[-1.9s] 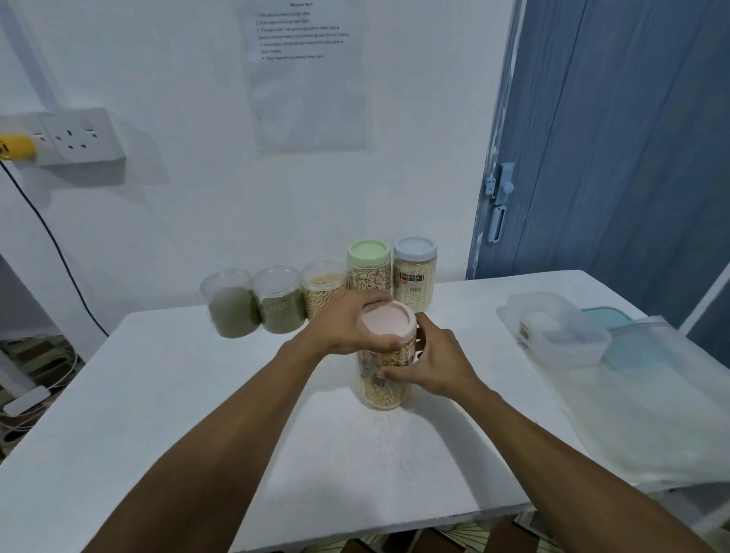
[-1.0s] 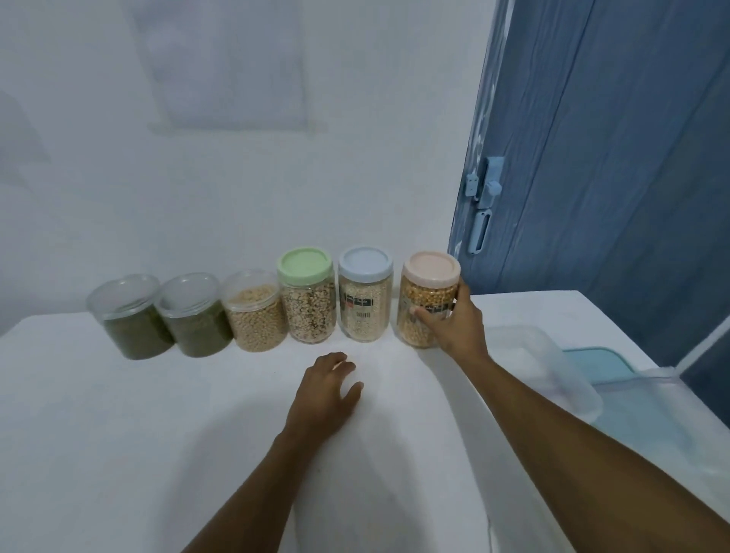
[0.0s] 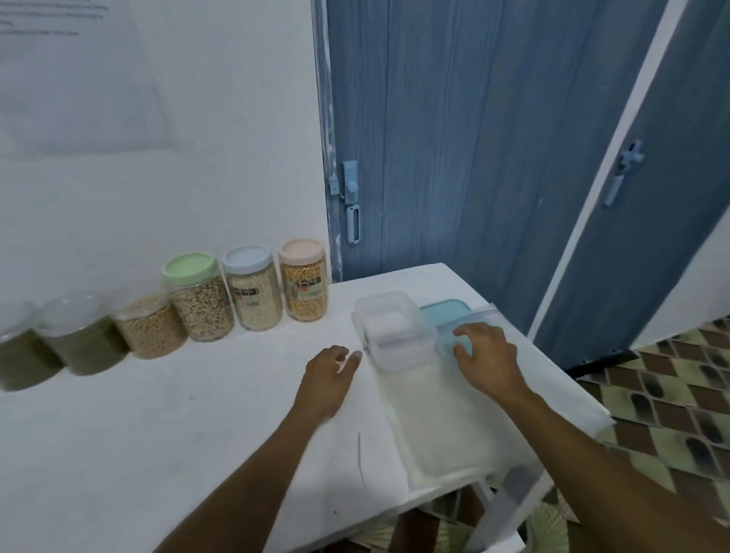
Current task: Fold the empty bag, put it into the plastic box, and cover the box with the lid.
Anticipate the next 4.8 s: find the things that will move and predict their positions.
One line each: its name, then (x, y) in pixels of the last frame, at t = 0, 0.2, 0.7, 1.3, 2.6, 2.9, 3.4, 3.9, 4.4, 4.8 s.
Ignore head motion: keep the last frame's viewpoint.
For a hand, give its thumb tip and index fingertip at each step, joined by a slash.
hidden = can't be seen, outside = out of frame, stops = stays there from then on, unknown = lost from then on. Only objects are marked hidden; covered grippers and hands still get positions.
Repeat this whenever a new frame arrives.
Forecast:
clear zip bag: (462, 405) (462, 400) (469, 401) (462, 409) (452, 390) (459, 396) (462, 385) (469, 386) stops
left hand: (358, 353)/(351, 360) (397, 335)/(370, 342) (419, 352)/(375, 339) (410, 350)/(382, 330) (407, 337)/(373, 305) (398, 351)/(384, 336) (456, 385)/(419, 357) (456, 395)/(420, 362) (450, 407)/(417, 371) (388, 436)/(407, 411)
right hand: (454, 344)/(454, 332) (465, 363)/(471, 339) (485, 335)/(486, 322) (466, 312)/(471, 305) (425, 315)/(427, 298) (446, 321)/(437, 317) (475, 379)/(457, 346) (500, 393)/(483, 354) (503, 390)/(486, 359) (560, 385)/(513, 378)

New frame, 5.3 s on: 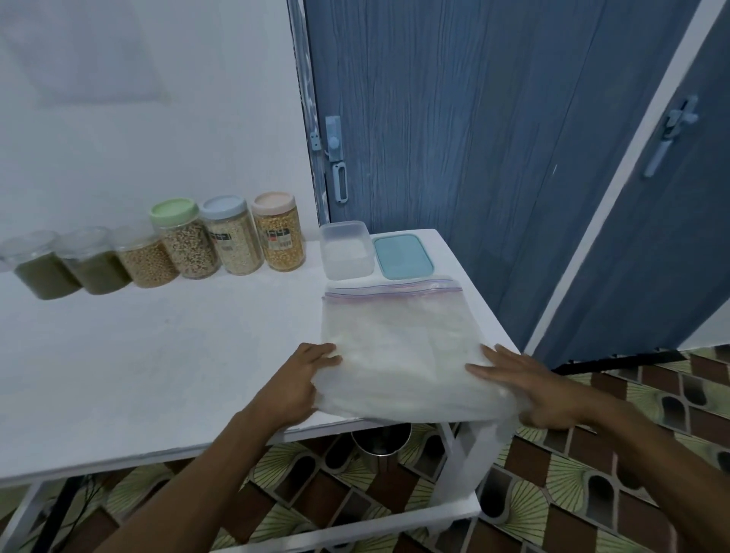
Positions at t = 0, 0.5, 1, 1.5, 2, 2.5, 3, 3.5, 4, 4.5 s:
clear zip bag: (405, 351) (403, 338) (398, 332) (393, 334) (387, 318) (411, 306) (411, 307) (406, 328) (405, 323) (397, 328)
left hand: (314, 399)/(335, 362) (334, 414)/(343, 362) (340, 323)/(333, 346) (354, 335)/(330, 314) (345, 314)/(328, 300) (356, 292)/(345, 273) (394, 336)/(388, 327) (392, 329)/(378, 295) (385, 321)/(379, 321) (374, 315)/(354, 327)
right hand: (519, 415)/(469, 366) (483, 337)/(475, 342) (458, 303)/(479, 273) (393, 333)/(401, 308) (393, 338)/(388, 335) (420, 338)/(409, 326) (436, 330)/(431, 324) (441, 342)/(416, 323) (429, 334)/(432, 330) (423, 318)/(435, 311)

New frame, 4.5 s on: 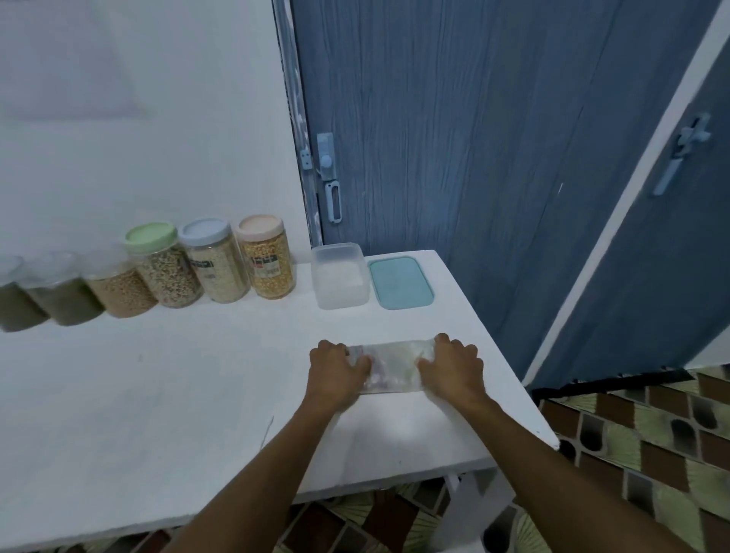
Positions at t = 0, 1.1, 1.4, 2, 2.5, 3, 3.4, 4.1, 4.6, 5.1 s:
clear zip bag: (394, 366) (332, 232) (340, 261) (352, 281) (354, 284) (341, 297) hidden hidden hidden hidden
clear plastic box: (340, 275) (340, 275) (340, 275) (347, 280) (349, 283) (346, 289) (353, 302) stops
light blue rectangular lid: (400, 282) (400, 282) (400, 282) (396, 280) (403, 256) (362, 272) (352, 286) stops
left hand: (367, 352)/(345, 364) (338, 248)/(332, 243) (350, 283)/(337, 256) (356, 298)/(337, 265) (361, 300)/(335, 260) (322, 275)/(323, 263) (320, 278)/(326, 278) (332, 276)/(321, 261) (334, 274)/(326, 257) (340, 289)/(336, 277)
right hand: (422, 355)/(435, 346) (344, 247)/(345, 243) (344, 270)/(349, 260) (399, 278)/(418, 260) (416, 241)/(409, 233) (354, 276)/(352, 266) (341, 276)/(369, 262) (365, 271)/(381, 254) (358, 274)/(370, 255) (368, 292)/(382, 269)

